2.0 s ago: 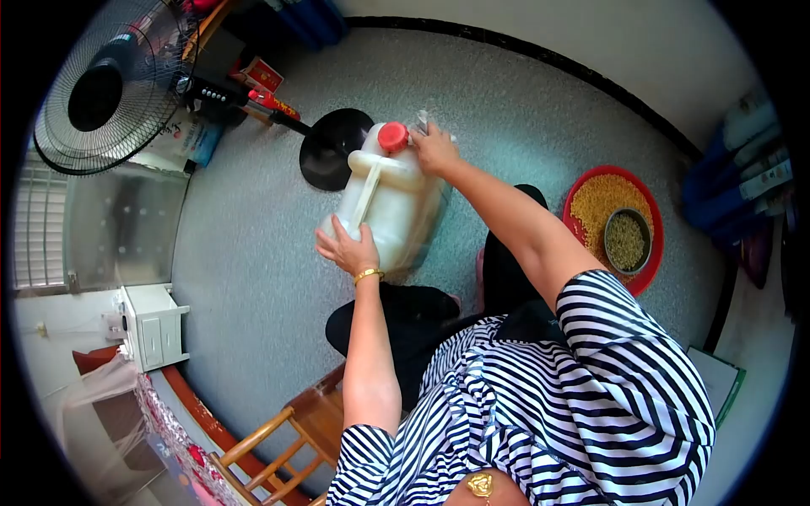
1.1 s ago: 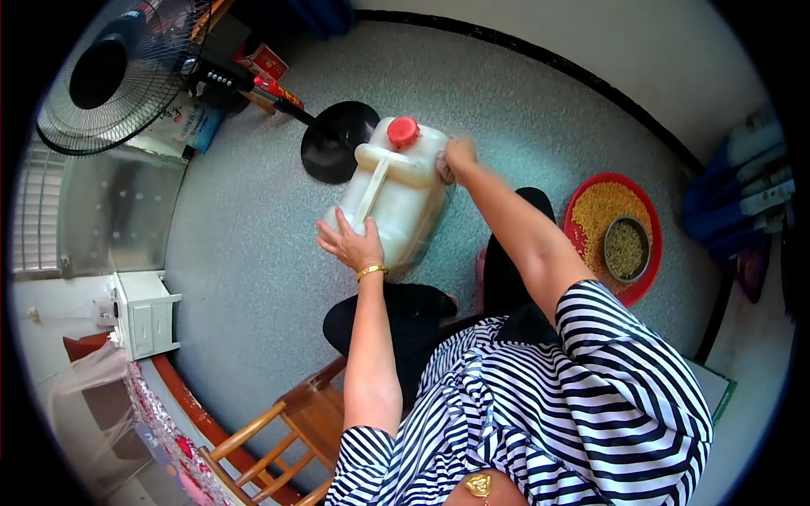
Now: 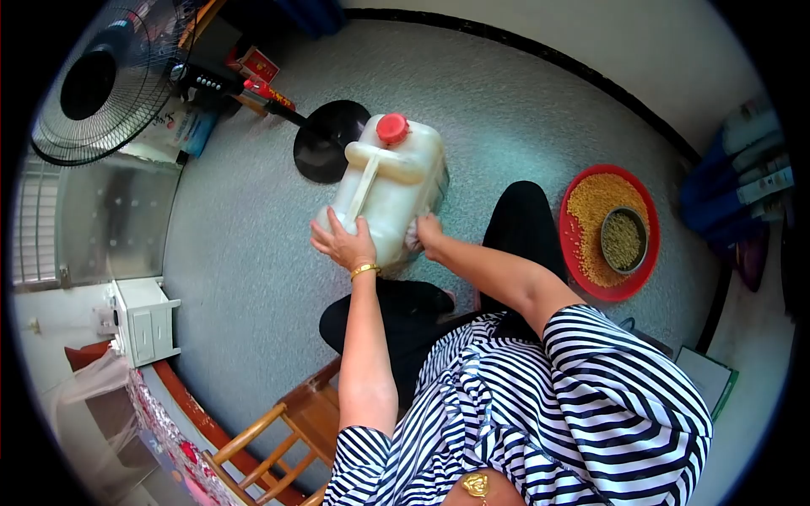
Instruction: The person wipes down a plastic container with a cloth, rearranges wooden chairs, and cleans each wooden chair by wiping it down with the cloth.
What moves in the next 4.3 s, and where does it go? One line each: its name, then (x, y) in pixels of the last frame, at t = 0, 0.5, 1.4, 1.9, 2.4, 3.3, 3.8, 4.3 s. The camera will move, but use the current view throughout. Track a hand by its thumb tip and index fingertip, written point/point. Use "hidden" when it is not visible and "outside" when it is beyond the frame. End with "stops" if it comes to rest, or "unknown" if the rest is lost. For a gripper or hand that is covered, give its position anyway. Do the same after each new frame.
grey-white cloth: (414, 235) (445, 160) (449, 161) (410, 260) (433, 174) (403, 139) (345, 136) (324, 191)
right hand: (418, 208)/(411, 214) (441, 148)/(440, 151) (449, 144)/(442, 149) (404, 245)/(403, 248) (435, 155)/(430, 151) (396, 174)/(388, 164) (346, 167)/(349, 164) (328, 200)/(325, 201)

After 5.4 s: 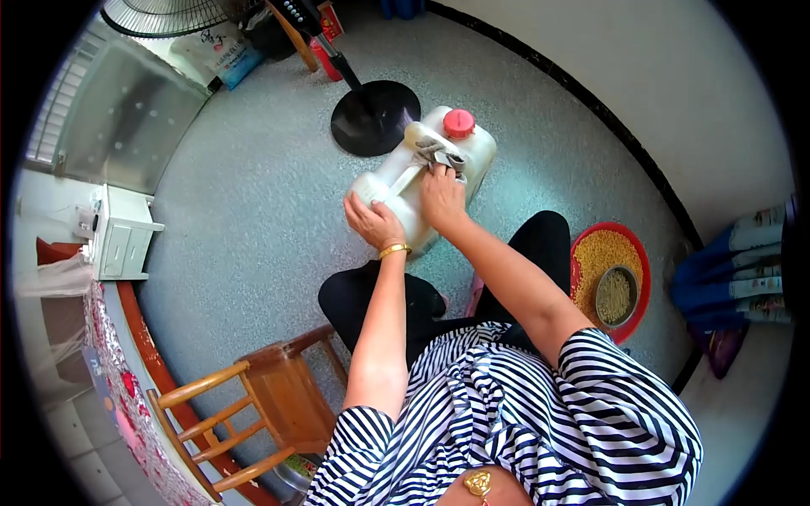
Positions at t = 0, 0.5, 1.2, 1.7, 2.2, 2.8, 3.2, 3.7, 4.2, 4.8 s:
grey-white cloth: (439, 154) (446, 196) (427, 173) (419, 190) (410, 196) (345, 165) (371, 226) (421, 203) (364, 237) (367, 212)
left hand: (374, 202)/(351, 192) (374, 202)/(350, 191) (374, 202)/(351, 191) (374, 200)/(349, 192) (390, 238)/(379, 230) (418, 258)/(406, 249) (424, 271)/(421, 265) (408, 264)/(396, 250) (431, 266)/(426, 254) (439, 275)/(436, 263)
right hand: (428, 186)/(431, 184) (444, 177)/(431, 185) (426, 194)/(436, 187) (441, 208)/(423, 199) (429, 223)/(417, 209) (342, 204)/(338, 196) (378, 257)/(369, 245) (436, 228)/(423, 210) (393, 254)/(387, 250) (372, 238)/(371, 227)

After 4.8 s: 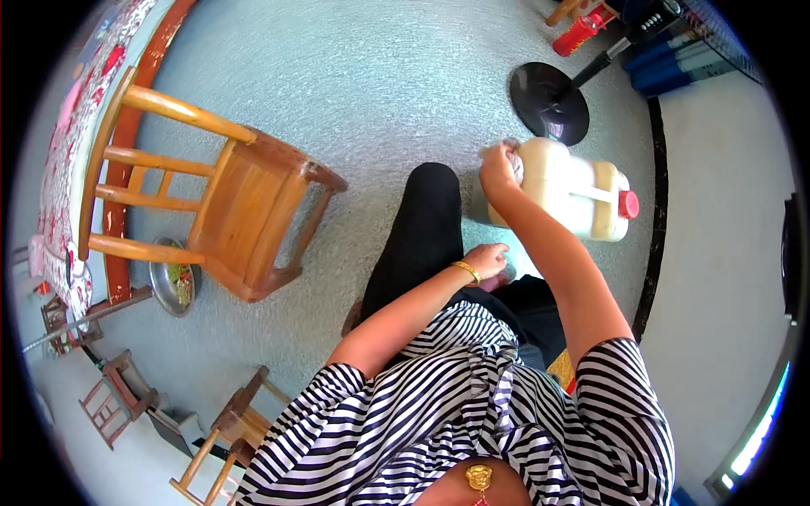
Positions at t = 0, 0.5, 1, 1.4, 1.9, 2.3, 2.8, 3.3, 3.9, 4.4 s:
grey-white cloth: (510, 159) (507, 187) (552, 141) (574, 197) (574, 243) (621, 175) (578, 136) (568, 139) (551, 131) (560, 189)
white plastic container with red cap: (557, 194) (557, 194) (557, 194) (563, 196) (562, 192) (563, 191) (566, 194) (565, 195) (567, 193) (574, 201)
left hand: (503, 261)/(506, 250) (501, 272)/(506, 260) (501, 264)/(509, 251) (526, 207)/(529, 173) (561, 223)/(560, 165) (556, 236)/(561, 165) (552, 236)/(559, 163) (549, 234)/(543, 176) (531, 239)/(536, 197) (522, 187)/(528, 165)
right hand: (490, 178)/(496, 170) (516, 216)/(510, 206) (548, 177)/(544, 166) (569, 223)/(576, 208) (577, 246)/(581, 234) (613, 187)/(619, 176) (572, 139)/(571, 141) (565, 167)/(562, 152) (519, 146)/(521, 144) (549, 224)/(552, 212)

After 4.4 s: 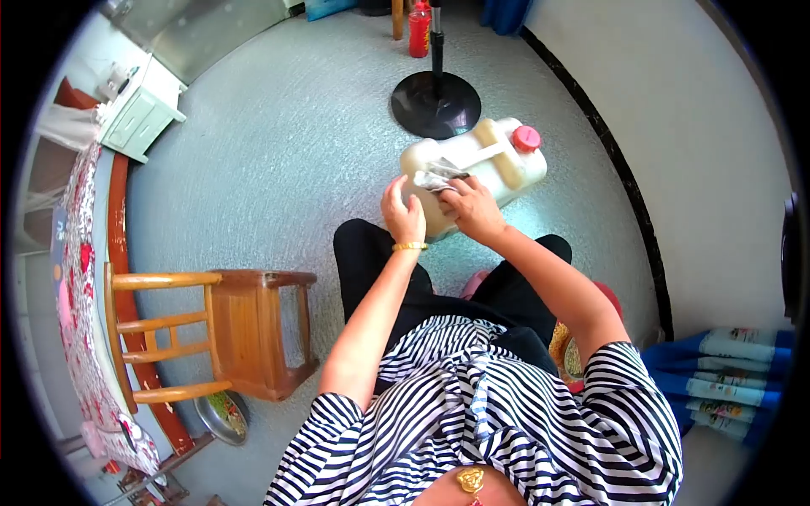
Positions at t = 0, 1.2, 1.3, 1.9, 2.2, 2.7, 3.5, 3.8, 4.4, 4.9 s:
grey-white cloth: (439, 176) (506, 152) (503, 161) (532, 162) (506, 203) (492, 212) (431, 239) (433, 227) (398, 166) (392, 166)
left hand: (411, 197)/(403, 178) (460, 216)/(407, 162) (461, 216)/(406, 163) (458, 217)/(404, 164) (461, 217)/(404, 163) (461, 217)/(405, 164) (461, 210)/(406, 161) (406, 191)/(387, 175) (355, 377)/(348, 344) (355, 464)/(340, 428)
right hand: (451, 210)/(446, 199) (509, 168)/(507, 161) (508, 178)/(507, 169) (539, 161)/(542, 152) (506, 192)/(502, 191) (505, 193)/(504, 199) (434, 217)/(431, 220) (438, 204)/(428, 206) (409, 191)/(396, 174) (396, 179)/(387, 163)

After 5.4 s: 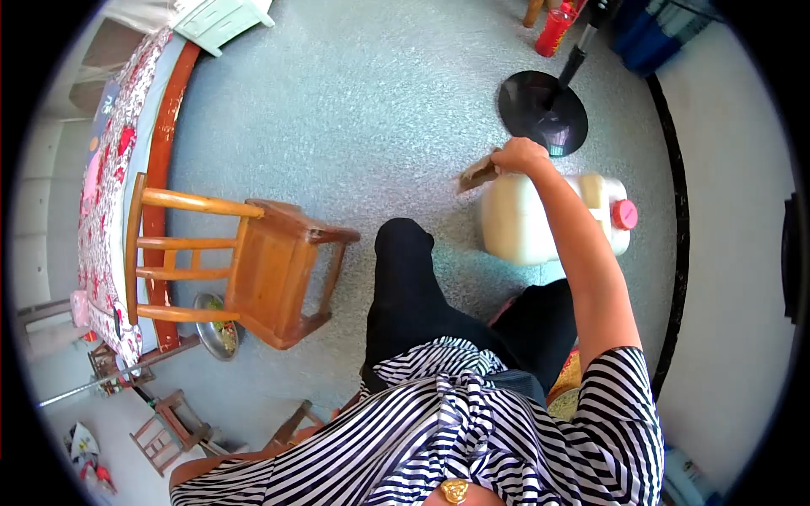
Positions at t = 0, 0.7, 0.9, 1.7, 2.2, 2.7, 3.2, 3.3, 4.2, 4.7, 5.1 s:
grey-white cloth: (478, 173) (491, 157) (483, 170) (293, 169) (274, 152) (200, 363) (232, 444) (235, 450) (226, 475) (235, 503) (239, 490)
left hand: (338, 434)/(335, 407) (348, 436)/(348, 409) (349, 433)/(347, 406) (364, 418)/(359, 412) (410, 415)/(396, 409) (398, 434)/(397, 432) (358, 454)/(372, 457) (330, 468)/(352, 474) (326, 447)/(369, 475) (311, 474)/(343, 502) (227, 451)/(247, 466)
right hand: (496, 157)/(508, 156) (486, 156)/(507, 156) (486, 173)/(494, 168) (287, 179)/(306, 164) (278, 169)/(290, 167) (189, 359)/(193, 344) (222, 448)/(223, 437) (226, 452)/(228, 443) (222, 479)/(224, 472) (233, 505)/outside (242, 501)/(247, 496)

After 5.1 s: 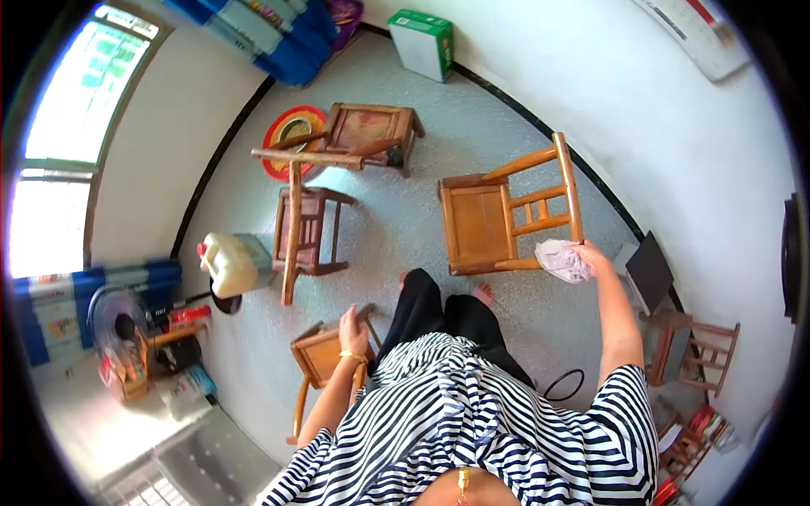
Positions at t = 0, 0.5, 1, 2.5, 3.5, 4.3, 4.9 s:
grey-white cloth: (562, 261) (479, 300) (453, 296) (517, 94) (515, 203) (615, 193) (624, 190)
light honey-colored wooden chair: (504, 218) (466, 224) (421, 234) (401, 279) stops
dark reddish-brown wooden chair: (361, 139) (361, 139) (361, 139) (429, 134) (495, 145) (524, 162) (530, 166)
left hand: (362, 325)/(353, 305) (458, 275)/(450, 254) (391, 274)/(385, 249) (395, 325)/(381, 314) (404, 322)/(388, 314) (407, 321)/(389, 312) (400, 323)/(383, 309)
right hand: (567, 247)/(573, 243) (472, 279)/(466, 287) (448, 276)/(445, 280) (494, 109)/(484, 105) (518, 176)/(516, 190) (605, 176)/(609, 169) (610, 172)/(614, 160)

